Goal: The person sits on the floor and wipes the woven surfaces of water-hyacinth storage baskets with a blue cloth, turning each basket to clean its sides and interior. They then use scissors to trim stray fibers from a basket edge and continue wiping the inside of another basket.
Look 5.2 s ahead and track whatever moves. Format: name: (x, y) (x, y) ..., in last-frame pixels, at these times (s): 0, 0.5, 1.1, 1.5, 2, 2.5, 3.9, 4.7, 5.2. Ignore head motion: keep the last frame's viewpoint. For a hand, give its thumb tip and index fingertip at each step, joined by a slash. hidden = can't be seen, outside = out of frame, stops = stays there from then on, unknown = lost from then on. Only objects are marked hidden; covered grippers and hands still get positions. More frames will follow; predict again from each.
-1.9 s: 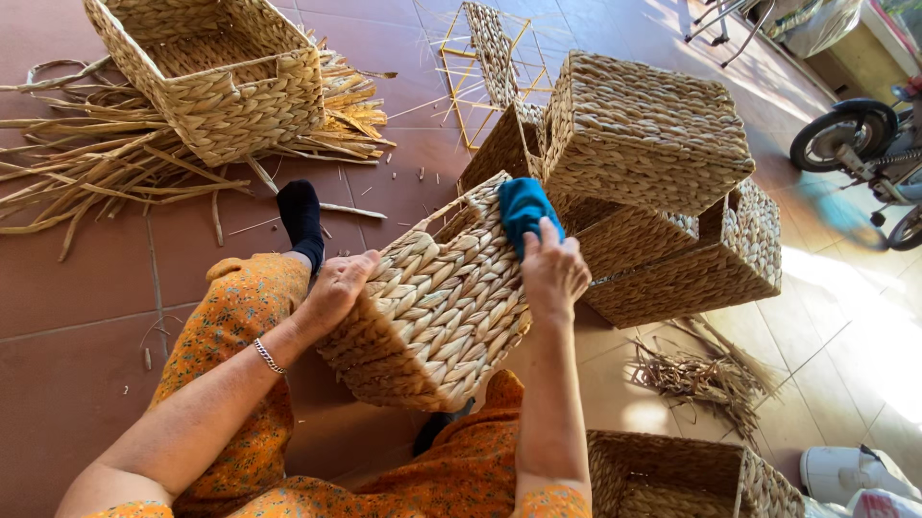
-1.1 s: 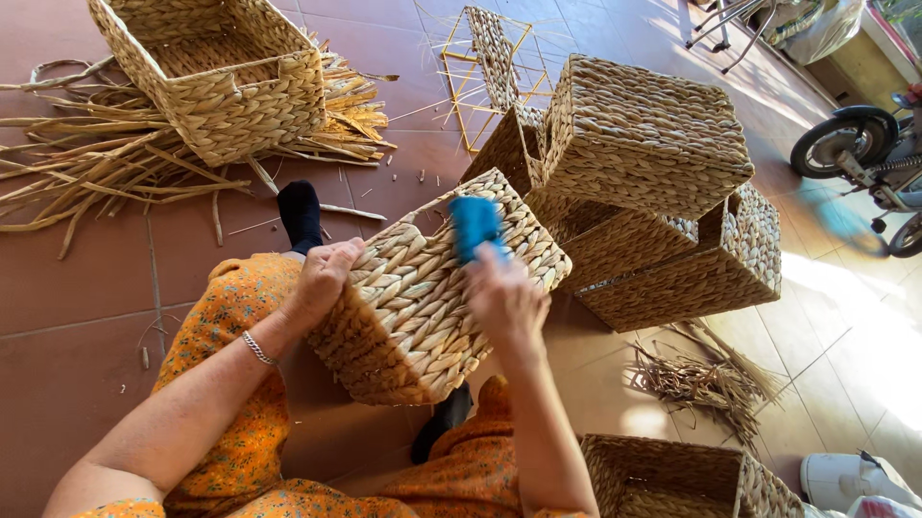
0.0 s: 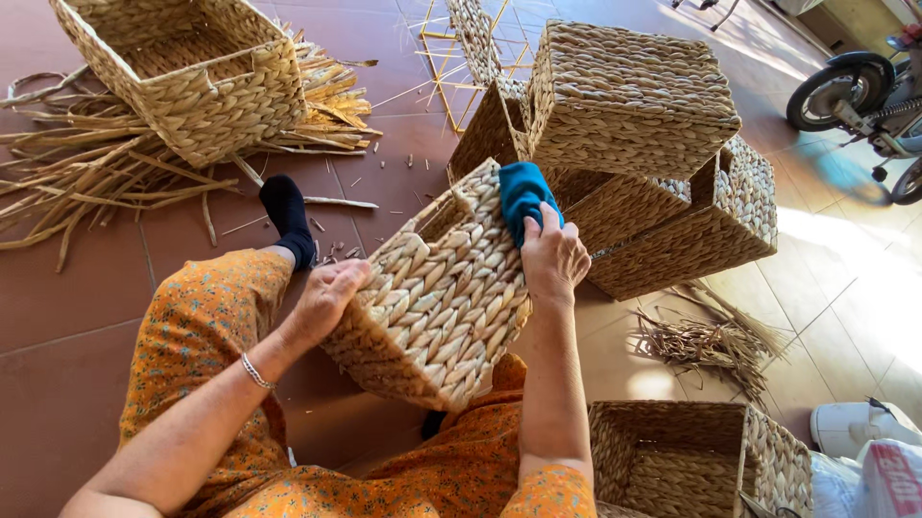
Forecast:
rectangular woven water-hyacinth basket: (429, 292) (424, 276) (426, 278) (423, 269) (428, 281) (424, 283) (428, 296) (384, 307) (364, 310)
blue cloth: (527, 199) (452, 217) (439, 222) (409, 249) (507, 202) (509, 210) (542, 222) (500, 331) (511, 278)
left hand: (360, 266)/(373, 270) (342, 239)/(357, 241) (341, 239)/(358, 245) (334, 227)/(351, 244) (346, 245)/(359, 247) (350, 254)/(361, 268) (366, 260)/(355, 279) (292, 268)/(308, 283) (304, 238)/(302, 224)
right hand: (523, 215)/(541, 200) (469, 248)/(477, 235) (458, 252)/(462, 239) (413, 298)/(420, 281) (500, 231)/(515, 226) (511, 231)/(524, 218) (553, 237)/(565, 225) (503, 291)/(502, 290) (513, 287)/(516, 270)

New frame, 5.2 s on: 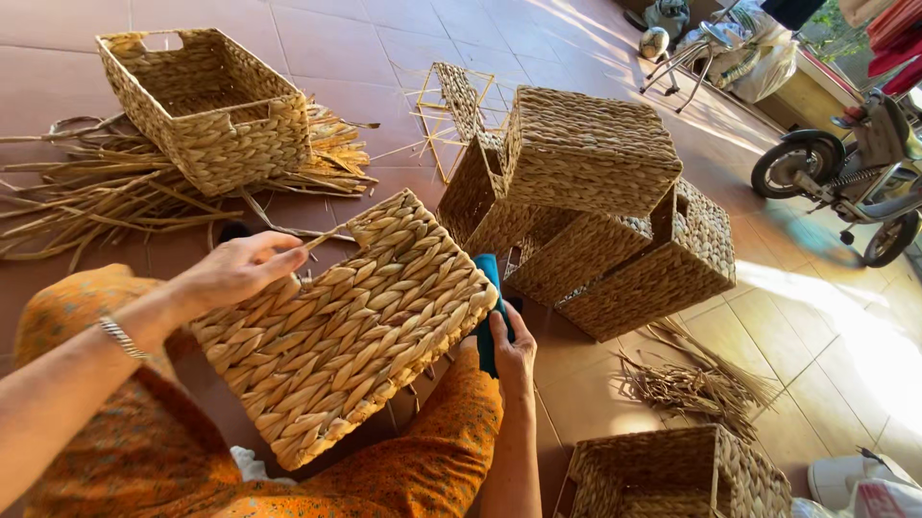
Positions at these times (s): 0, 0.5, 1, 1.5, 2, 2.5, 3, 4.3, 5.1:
rectangular woven water-hyacinth basket: (346, 328) (373, 349) (385, 333) (382, 329) (367, 325) (371, 326) (383, 298) (387, 311) (378, 311)
blue cloth: (490, 307) (511, 346) (411, 361) (338, 352) (370, 288) (490, 255) (414, 267) (339, 316) (419, 269)
left hand: (296, 254)/(295, 246) (352, 243)/(350, 276) (276, 289)/(285, 318) (317, 335)/(310, 340) (290, 292)/(283, 302) (300, 299)/(290, 304) (277, 285)/(266, 300) (267, 297)/(257, 309) (284, 291)/(270, 308)
right hand: (490, 313)/(495, 300) (524, 343)/(520, 328) (400, 391)/(413, 371) (355, 394)/(343, 370) (389, 332)/(374, 309) (476, 260)/(493, 243) (440, 294)/(431, 279) (384, 350)/(361, 332) (431, 303)/(429, 283)

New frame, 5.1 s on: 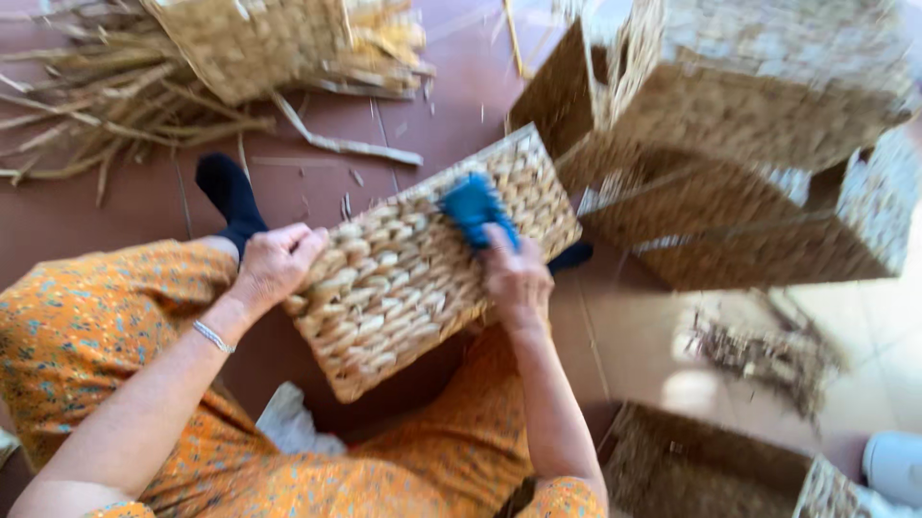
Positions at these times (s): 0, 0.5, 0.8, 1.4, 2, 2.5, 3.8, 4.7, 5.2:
rectangular woven water-hyacinth basket: (429, 259) (434, 260) (427, 274) (423, 260) (424, 256) (427, 265) (431, 286) (440, 273) (441, 270)
blue cloth: (478, 211) (338, 301) (550, 173) (486, 209) (411, 290) (502, 249) (563, 206) (427, 270) (557, 231)
left hand: (326, 234)/(312, 249) (338, 215)/(331, 232) (355, 240)/(349, 252) (333, 234)/(325, 240) (329, 223)/(318, 236) (339, 231)/(326, 244) (362, 257)/(357, 260) (307, 249)/(299, 262) (317, 254)/(310, 266)
right hand: (489, 253)/(489, 230) (382, 326)/(361, 314) (540, 190)/(554, 169) (502, 237)/(494, 220) (436, 325)/(428, 301) (486, 270)/(500, 236) (543, 201)/(568, 181) (426, 331)/(426, 293) (540, 231)/(563, 208)

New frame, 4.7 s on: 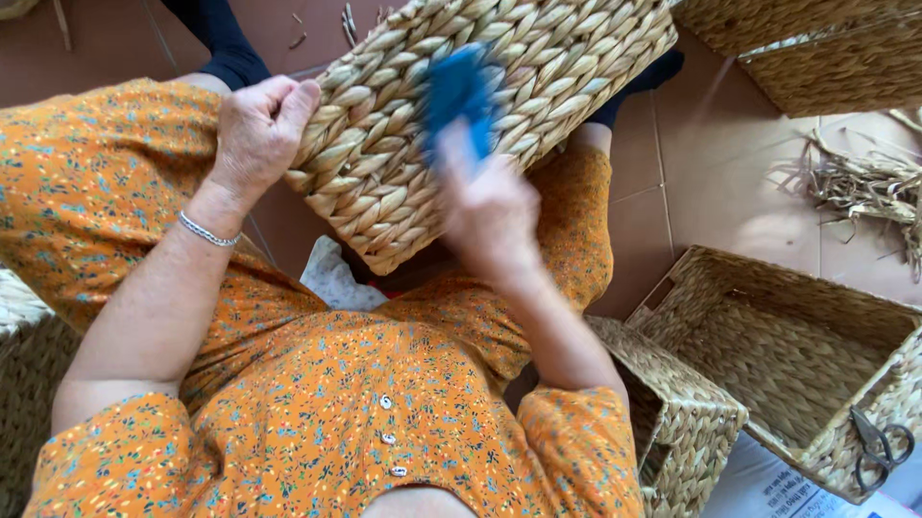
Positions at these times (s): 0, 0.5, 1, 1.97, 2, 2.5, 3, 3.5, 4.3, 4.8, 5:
rectangular woven water-hyacinth basket: (475, 108) (475, 104) (475, 99) (451, 90) (452, 89) (436, 76) (464, 82) (466, 93) (461, 84) (465, 102) (469, 86)
blue cloth: (458, 104) (631, 35) (453, 59) outside outside (571, 11) (359, 149) (448, 68) (389, 145) (627, 14) (379, 149)
left hand: (312, 86)/(308, 105) (325, 93)/(321, 109) (316, 91)/(313, 102) (308, 80)/(311, 97) (305, 79)/(309, 94) (280, 66)/(277, 96) (311, 106)/(307, 112) (323, 91)/(311, 115) (323, 87)/(321, 100) (345, 99)/(334, 109) (339, 92)/(328, 106)
right hand: (462, 180)/(458, 134) (607, 39)/outside (492, 113)/(468, 73) (586, 35)/outside (576, 48)/(614, 7) (558, 70)/(583, 24) (413, 197)/(376, 168) (450, 140)/(451, 87) (409, 206)/(394, 162) (588, 50)/(617, 18) (406, 204)/(387, 168)

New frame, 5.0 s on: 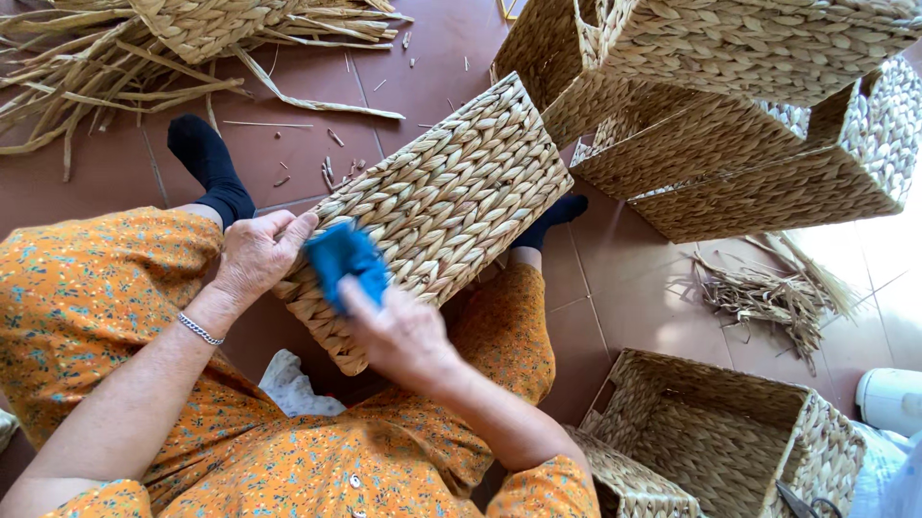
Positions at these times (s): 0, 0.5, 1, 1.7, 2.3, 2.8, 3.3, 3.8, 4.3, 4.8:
rectangular woven water-hyacinth basket: (425, 216) (423, 229) (425, 224) (426, 224) (426, 224) (425, 218) (426, 230) (429, 231) (426, 224) (428, 238)
blue cloth: (346, 265) (540, 152) (497, 185) (499, 170) (414, 222) (347, 267) (534, 174) (502, 184) (363, 280) (500, 211)
left hand: (313, 219)/(301, 230) (322, 230)/(314, 231) (319, 218)/(311, 226) (321, 223)/(313, 223) (319, 222)/(308, 225) (322, 221)/(309, 226) (335, 233)/(319, 232) (341, 233)/(327, 235) (344, 220)/(324, 229) (381, 219)/(349, 228)
right hand: (367, 313)/(352, 281) (517, 169)/(542, 142) (498, 230)/(509, 195) (498, 206)/(511, 173) (444, 263)/(427, 230) (361, 321)/(350, 285) (512, 198)/(536, 175) (496, 224)/(510, 191) (366, 330)/(359, 293) (470, 225)/(489, 192)

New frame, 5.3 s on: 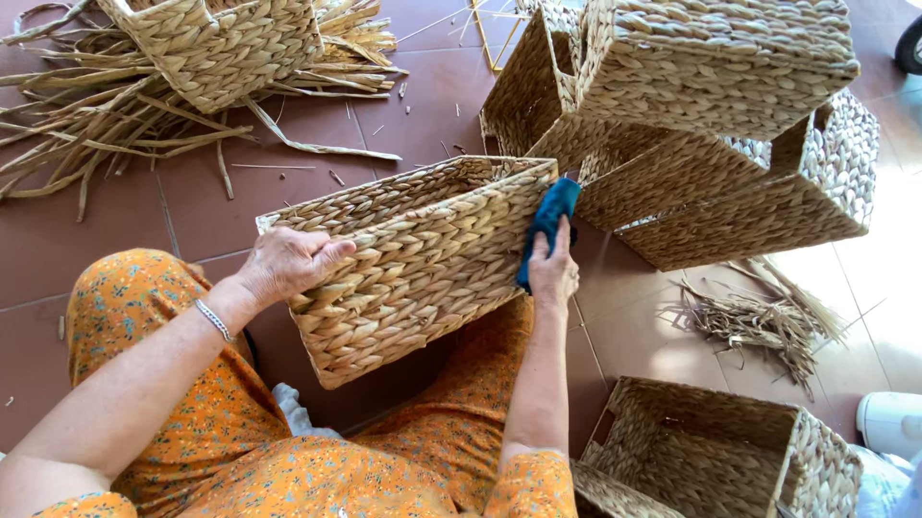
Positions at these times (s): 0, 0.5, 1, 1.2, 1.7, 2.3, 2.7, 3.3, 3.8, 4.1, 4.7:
rectangular woven water-hyacinth basket: (411, 263) (420, 258) (418, 254) (419, 244) (414, 246) (415, 261) (415, 254) (421, 241) (417, 238) (418, 235) (403, 246)
blue cloth: (550, 223) (370, 267) (441, 252) (362, 286) (448, 244) (515, 218) (461, 209) (332, 286) (410, 253) (413, 267) (562, 246)
left hand: (349, 246)/(318, 263) (335, 237)/(315, 253) (331, 230)/(311, 242) (325, 219)/(314, 219) (339, 212)/(319, 211) (354, 229)/(341, 241) (345, 221)/(339, 226) (333, 212)/(323, 208) (336, 212)/(319, 204) (331, 209)/(313, 204) (408, 191)/(394, 176)
right hand: (529, 231)/(558, 209) (388, 311)/(390, 273) (423, 297)/(441, 266) (375, 333)/(377, 295) (428, 288)/(447, 254) (488, 228)/(521, 207) (471, 246)/(482, 210) (368, 326)/(357, 291) (402, 304)/(412, 268) (434, 307)/(433, 274) (574, 233)/(573, 224)

